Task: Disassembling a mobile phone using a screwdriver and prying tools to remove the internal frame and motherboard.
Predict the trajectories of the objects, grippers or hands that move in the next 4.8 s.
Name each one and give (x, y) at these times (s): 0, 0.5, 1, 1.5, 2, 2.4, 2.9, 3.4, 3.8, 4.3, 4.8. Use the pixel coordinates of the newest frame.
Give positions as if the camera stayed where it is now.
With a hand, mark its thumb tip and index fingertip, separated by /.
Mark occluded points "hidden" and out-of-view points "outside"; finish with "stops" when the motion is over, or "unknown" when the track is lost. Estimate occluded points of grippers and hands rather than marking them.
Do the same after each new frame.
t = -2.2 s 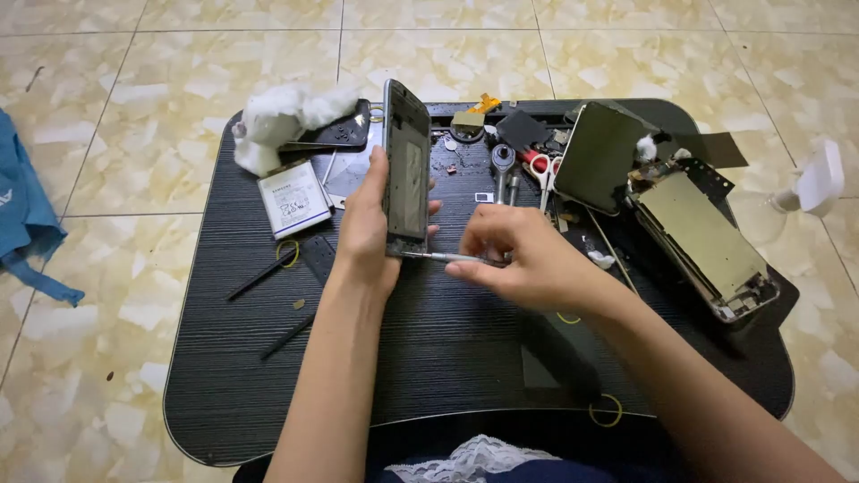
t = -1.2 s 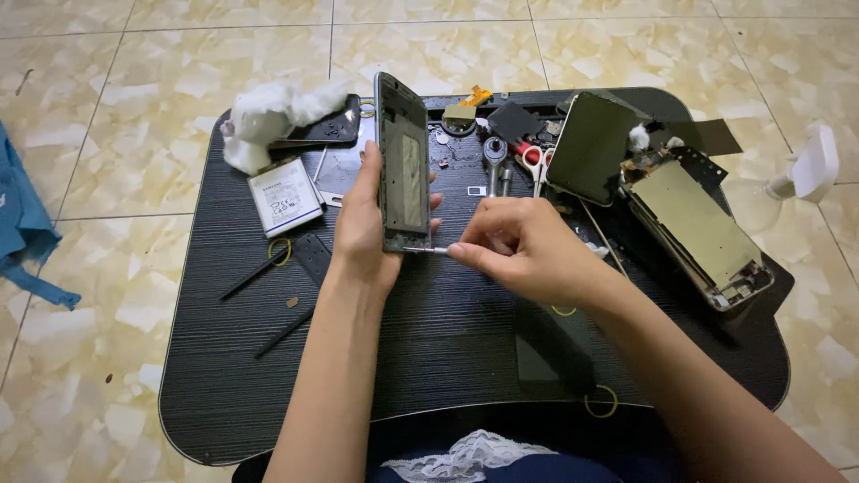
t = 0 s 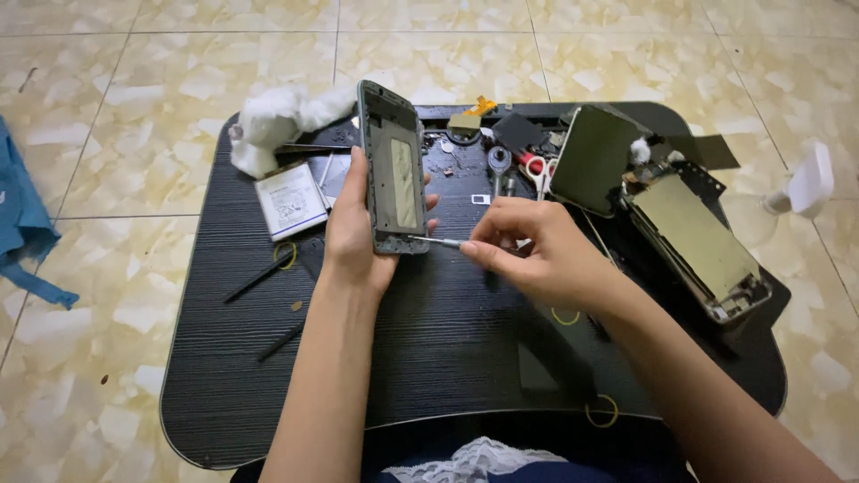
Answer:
gray phone frame: (395, 168) (250, 167) (247, 163) (254, 164) (256, 166) (253, 164) (260, 163) (293, 163) (264, 168) stops
silver precision screwdriver: (467, 246) (419, 158) (381, 140) hidden hidden hidden hidden (386, 124) (376, 132) (362, 134) (362, 138)
left hand: (343, 147)/(406, 155) (182, 150)/(262, 139) (180, 150)/(262, 143) (189, 153)/(269, 145) (190, 152)/(269, 142) (186, 153)/(265, 142) (192, 149)/(274, 140) (223, 146)/(306, 138) (196, 154)/(277, 146) stops
right hand: (469, 248)/(470, 253) (420, 163)/(413, 161) (386, 146)/(375, 142) (379, 144)/(361, 137) (380, 145)/(357, 139) (379, 143)/(353, 139) (380, 141)/(348, 128) (384, 126)/(363, 112) (373, 136)/(367, 137) (352, 121)/(364, 134) (353, 130)/(370, 147)

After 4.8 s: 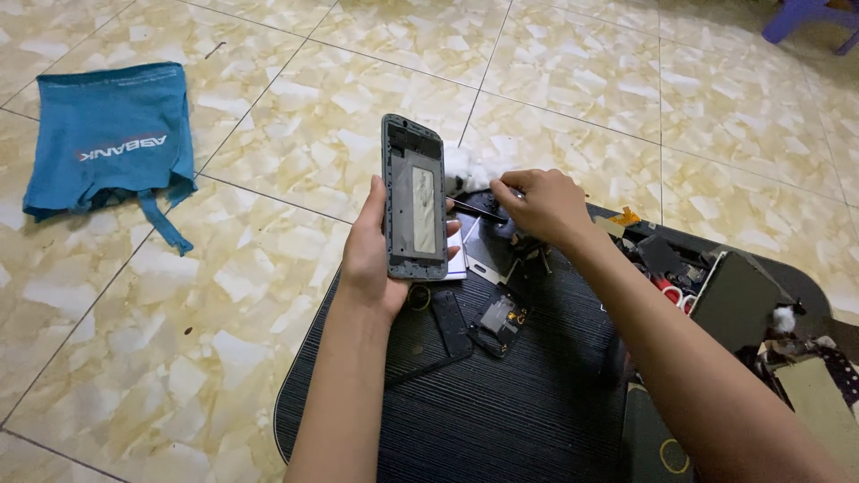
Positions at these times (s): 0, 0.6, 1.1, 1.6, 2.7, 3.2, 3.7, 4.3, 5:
gray phone frame: (415, 199) (417, 197) (473, 218) (505, 233) (519, 226) (531, 230) (534, 230) (538, 232) (545, 237)
silver precision screwdriver: (499, 190) (549, 168) (583, 245) (585, 340) (584, 343) (578, 341) (566, 339) (570, 340) (582, 345)
left hand: (367, 173)/(431, 181) (371, 172)/(434, 179) (430, 185)/(489, 198) (466, 197)/(524, 207) (489, 204)/(530, 211) (511, 208)/(537, 223) (516, 207)/(540, 225) (521, 210)/(541, 223) (529, 214)/(547, 231)
right hand: (496, 182)/(501, 199) (534, 177)/(536, 174) (585, 262)/(569, 250) (581, 342)/(567, 318) (591, 341)/(578, 343) (587, 338)/(570, 360) (568, 336)/(563, 348) (570, 346)/(565, 346) (571, 349)/(572, 336)

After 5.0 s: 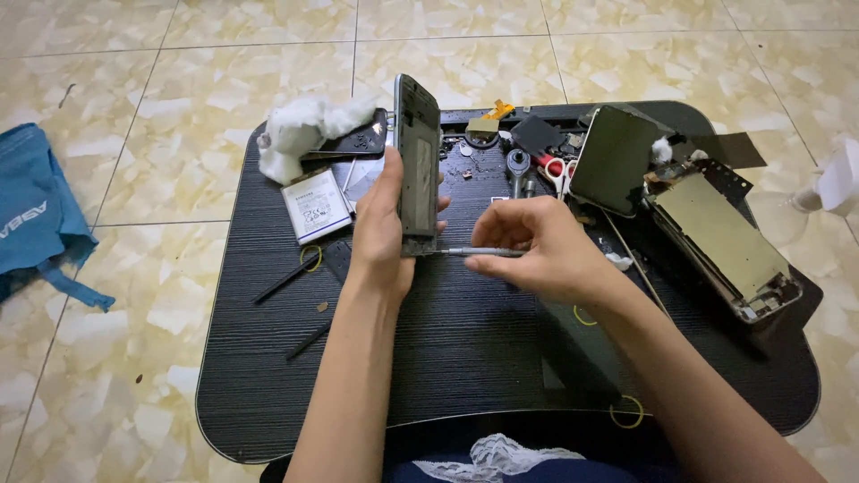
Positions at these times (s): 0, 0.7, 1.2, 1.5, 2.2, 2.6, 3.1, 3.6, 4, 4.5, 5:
gray phone frame: (417, 165) (421, 167) (422, 169) (420, 170) (427, 173) (432, 173) (428, 167) (384, 165) (392, 168) (404, 158) (425, 167)
left hand: (384, 146)/(425, 161) (389, 149)/(429, 164) (389, 150)/(431, 165) (389, 151)/(429, 165) (398, 154)/(433, 166) (403, 156)/(438, 168) (396, 149)/(437, 162) (326, 152)/(394, 132) (337, 154)/(401, 137) (354, 144)/(418, 138) (385, 141)/(438, 162)
right hand: (473, 260)/(473, 248) (477, 269)/(481, 248) (479, 263)/(485, 257) (478, 254)/(484, 272) (481, 265)/(480, 255) (485, 258)/(494, 278) (484, 272)/(489, 263) (495, 252)/(485, 256) (489, 254)/(477, 254) (485, 252)/(473, 254) (483, 250)/(479, 268)

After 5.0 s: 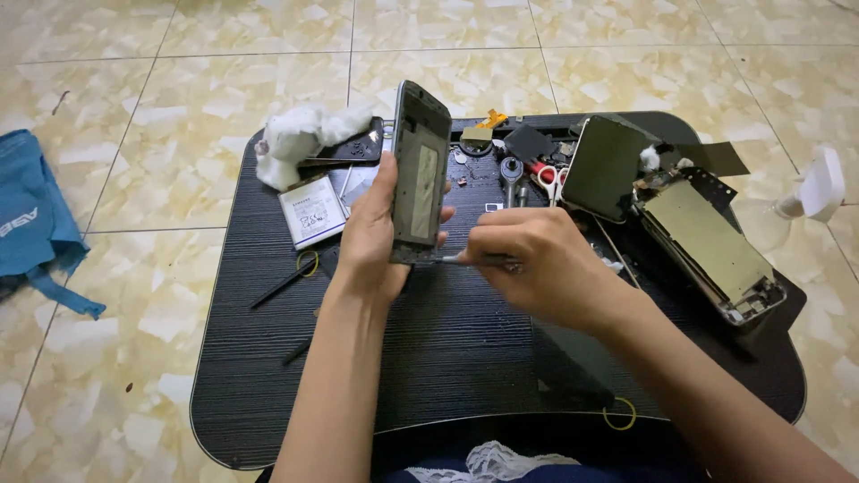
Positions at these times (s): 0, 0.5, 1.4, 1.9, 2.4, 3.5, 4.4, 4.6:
gray phone frame: (420, 172) (425, 181) (421, 178) (427, 175) (441, 183) stops
silver precision screwdriver: (478, 262) (476, 262) (472, 263) (488, 261) (497, 267) (495, 265) (490, 267) (486, 267)
left hand: (381, 146)/(433, 167) (396, 160)/(434, 174) (392, 159)/(430, 171) (402, 157)/(433, 164) (418, 167)/(442, 173) (422, 166)/(436, 160) (421, 169)/(438, 163) (415, 170)/(435, 166)
right hand: (477, 253)/(474, 271) (477, 249)/(493, 282) (479, 263)/(480, 275) (478, 274)/(477, 259) (489, 281)/(485, 264) (487, 274)/(492, 266) (486, 255)/(509, 296) (483, 270)/(499, 281)

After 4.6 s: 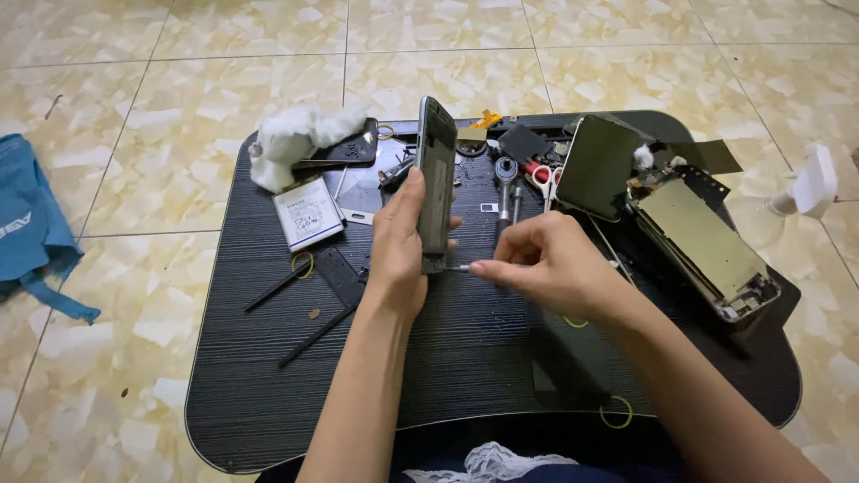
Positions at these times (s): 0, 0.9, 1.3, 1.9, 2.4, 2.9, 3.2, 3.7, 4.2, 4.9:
gray phone frame: (436, 182) (418, 184) (401, 184) (398, 186) (399, 184) (397, 184) (402, 183) (407, 180) (379, 182) (367, 180)
silver precision screwdriver: (483, 268) (486, 269) (495, 260) (504, 262) (506, 259) (514, 239) (481, 237) (476, 235) (528, 220) (465, 264)
left hand: (412, 172)/(433, 168) (381, 172)/(425, 169) (350, 173)/(413, 157) (344, 174)/(407, 153) (345, 173)/(408, 154) (345, 171)/(408, 154) (351, 175)/(412, 151) (357, 175)/(413, 150) (324, 173)/(385, 145) (316, 172)/(377, 147)
right hand: (481, 271)/(497, 282) (482, 283)/(485, 268) (489, 275)/(494, 262) (506, 272)/(509, 262) (511, 269)/(513, 261) (513, 234)/(506, 226) (452, 242)/(468, 259) (464, 237)/(468, 265) (512, 241)/(515, 241) (468, 270)/(449, 250)

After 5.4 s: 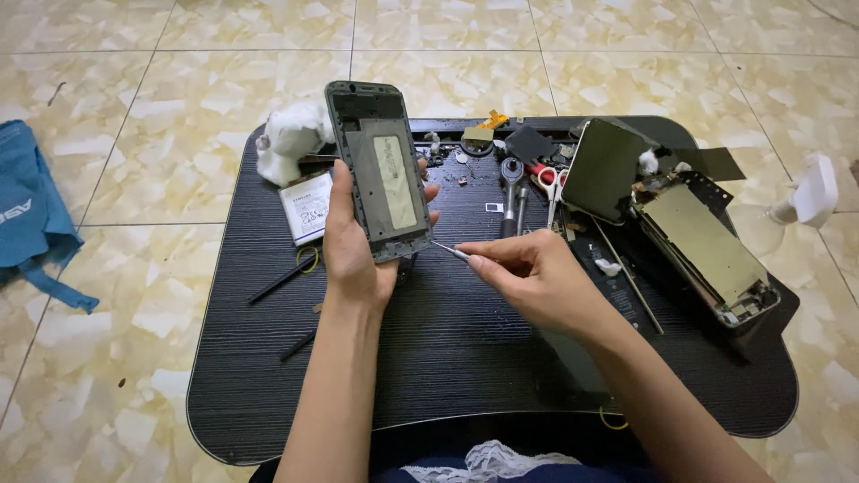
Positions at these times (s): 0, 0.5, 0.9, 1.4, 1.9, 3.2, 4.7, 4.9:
gray phone frame: (378, 172) (382, 172) (410, 174) (416, 169) (430, 171) (430, 179) (433, 166) (435, 170)
silver precision screwdriver: (470, 259) (470, 259) (479, 266) (481, 266) (476, 267) (480, 267) (494, 259) (492, 265)
left hand: (331, 163)/(390, 142) (333, 162)/(394, 143) (366, 162)/(422, 164) (379, 151)/(428, 165) (400, 153)/(439, 171) (399, 164)/(439, 174) (405, 152)/(443, 163) (406, 155)/(440, 165)
right hand: (475, 265)/(458, 245) (477, 266)/(458, 248) (481, 271)/(463, 254) (471, 270)/(465, 267) (480, 275)/(485, 285) (490, 264)/(490, 271) (506, 260)/(506, 277) (506, 266)/(499, 271)

